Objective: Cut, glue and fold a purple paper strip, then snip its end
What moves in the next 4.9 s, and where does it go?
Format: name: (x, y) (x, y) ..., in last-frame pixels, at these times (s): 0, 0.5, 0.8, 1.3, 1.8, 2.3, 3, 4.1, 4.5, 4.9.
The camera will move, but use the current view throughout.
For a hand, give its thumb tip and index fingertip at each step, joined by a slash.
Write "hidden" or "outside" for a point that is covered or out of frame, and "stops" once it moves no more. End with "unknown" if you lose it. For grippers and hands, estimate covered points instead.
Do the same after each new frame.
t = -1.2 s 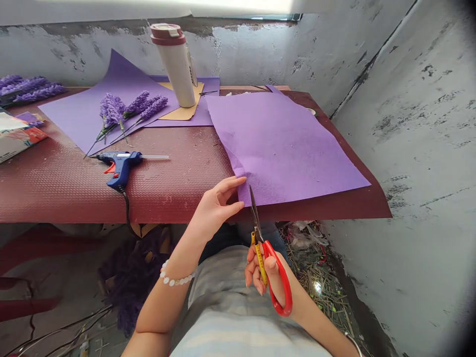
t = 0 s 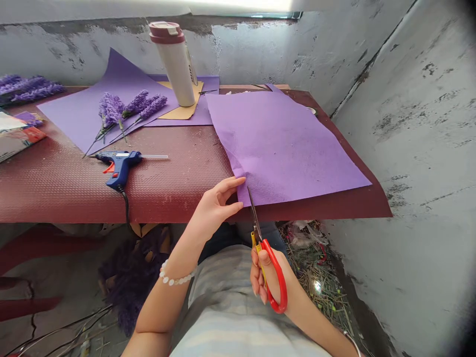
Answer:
red and yellow scissors: (263, 246) (262, 246) (263, 245) (261, 239) (260, 237) (259, 237) (258, 237) (262, 241) (265, 242) (267, 243)
large purple paper sheet: (281, 148) (281, 148) (281, 148) (281, 149) (281, 150) (281, 149) (287, 133) (279, 154) (280, 154) (281, 158)
right hand: (254, 246)/(251, 264) (253, 246)/(252, 265) (272, 246)/(248, 262) (273, 244)/(248, 256) (257, 237)/(248, 253) (256, 237)/(249, 256) (252, 235)/(249, 257) (254, 241)/(251, 260) (273, 244)/(242, 254) (279, 251)/(244, 255)

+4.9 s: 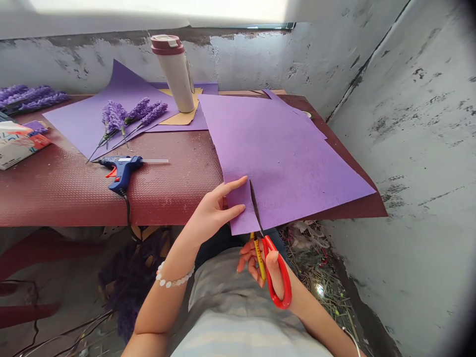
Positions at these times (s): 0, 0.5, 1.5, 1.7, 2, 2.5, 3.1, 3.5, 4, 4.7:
large purple paper sheet: (277, 161) (275, 159) (281, 158) (280, 158) (280, 163) (280, 164) (283, 168) (286, 178) stops
left hand: (247, 206)/(248, 179) (243, 208)/(245, 181) (242, 181)/(242, 160) (242, 182)/(239, 159) (242, 184)/(237, 158) (244, 189)/(239, 159) (246, 197)/(243, 165) stops
right hand: (275, 250)/(243, 255) (258, 246)/(245, 260) (252, 239)/(243, 254) (257, 242)/(245, 260) (271, 246)/(244, 258) (274, 250)/(244, 264) (280, 253)/(233, 271) (273, 254)/(244, 272) (258, 252)/(248, 267) (256, 244)/(253, 287)

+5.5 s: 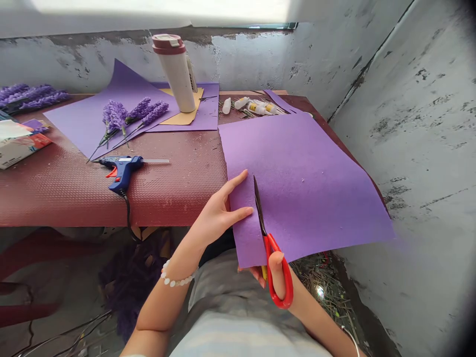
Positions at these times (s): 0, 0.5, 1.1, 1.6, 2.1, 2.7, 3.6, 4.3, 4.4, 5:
red and yellow scissors: (268, 241) (267, 240) (266, 238) (266, 239) (279, 239) (296, 239) (274, 232) (268, 233) stops
large purple paper sheet: (297, 185) (298, 186) (297, 184) (299, 188) (297, 183) (297, 182) (294, 174) (297, 185) stops
left hand: (256, 209)/(248, 171) (256, 211)/(248, 174) (257, 211)/(249, 174) (249, 186)/(248, 166) (247, 181)/(244, 157) (248, 183)/(244, 157) (254, 198)/(247, 163) (253, 200)/(244, 166) stops
right hand: (283, 252)/(244, 275) (267, 246)/(254, 270) (262, 237)/(253, 260) (260, 238)/(254, 267) unknown

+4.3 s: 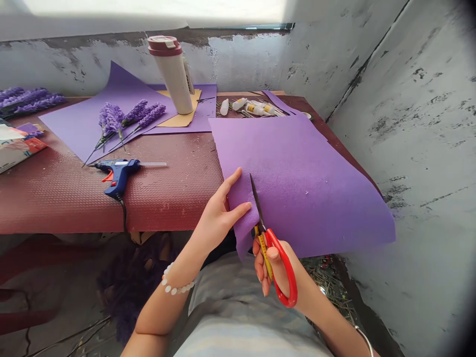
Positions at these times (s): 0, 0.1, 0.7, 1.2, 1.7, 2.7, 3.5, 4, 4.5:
left hand: (252, 203)/(242, 169) (252, 203)/(241, 169) (252, 203)/(240, 168) (255, 212)/(243, 172) (252, 215)/(239, 177) (236, 182)/(231, 164) (248, 200)/(237, 166) (245, 200)/(233, 166) (248, 204)/(236, 168)
right hand: (263, 245)/(255, 259) (264, 243)/(254, 258) (264, 235)/(250, 254) (303, 247)/(248, 249) (273, 240)/(253, 261) (257, 230)/(248, 252) (290, 256)/(246, 258) (290, 253)/(248, 260) (273, 248)/(252, 261)

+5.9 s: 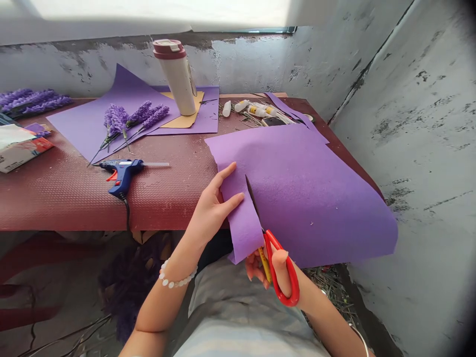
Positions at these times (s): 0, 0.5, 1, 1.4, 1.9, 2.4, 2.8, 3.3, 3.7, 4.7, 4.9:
red and yellow scissors: (268, 238) (267, 238) (266, 234) (265, 233) (263, 232) (268, 233) (269, 235) (267, 233) (263, 230) (265, 228) (266, 232)
left hand: (246, 194)/(237, 163) (246, 198)/(236, 165) (249, 204)/(238, 170) (247, 204)/(237, 172) (243, 191)/(233, 166) (244, 191)/(234, 162) (246, 196)/(235, 165) (248, 200)/(237, 168) stops
right hand: (284, 251)/(249, 263) (290, 256)/(243, 263) (280, 246)/(250, 269) (266, 243)/(253, 266) (257, 232)/(251, 256) (287, 242)/(245, 251) (285, 248)/(246, 251) (283, 246)/(244, 252) (263, 238)/(247, 252) (287, 233)/(239, 246) (287, 230)/(238, 249)

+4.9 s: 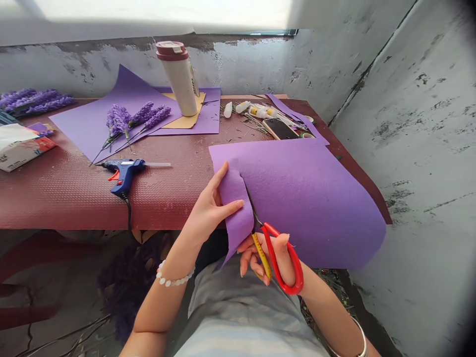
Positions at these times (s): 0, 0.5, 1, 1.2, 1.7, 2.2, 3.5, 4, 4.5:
red and yellow scissors: (266, 232) (265, 219) (264, 221) (263, 219) (261, 217) (260, 225) (260, 221) stops
large purple paper sheet: (297, 201) (298, 198) (299, 200) (298, 200) (299, 200) (297, 201) (301, 206) (305, 211) (300, 213)
left hand: (248, 201)/(230, 161) (251, 212)/(228, 167) (252, 217)/(228, 171) (251, 217)/(229, 171) (252, 215)/(231, 172) (237, 182)/(230, 157) (245, 198)/(235, 164) (248, 205)/(238, 169) (246, 204)/(235, 168)
right hand: (287, 231)/(239, 249) (286, 222)/(242, 249) (280, 228)/(255, 260) (276, 227)/(255, 261) (258, 216)/(250, 247) (260, 227)/(252, 251) (264, 232)/(246, 244) (273, 237)/(252, 245) (261, 237)/(252, 240)

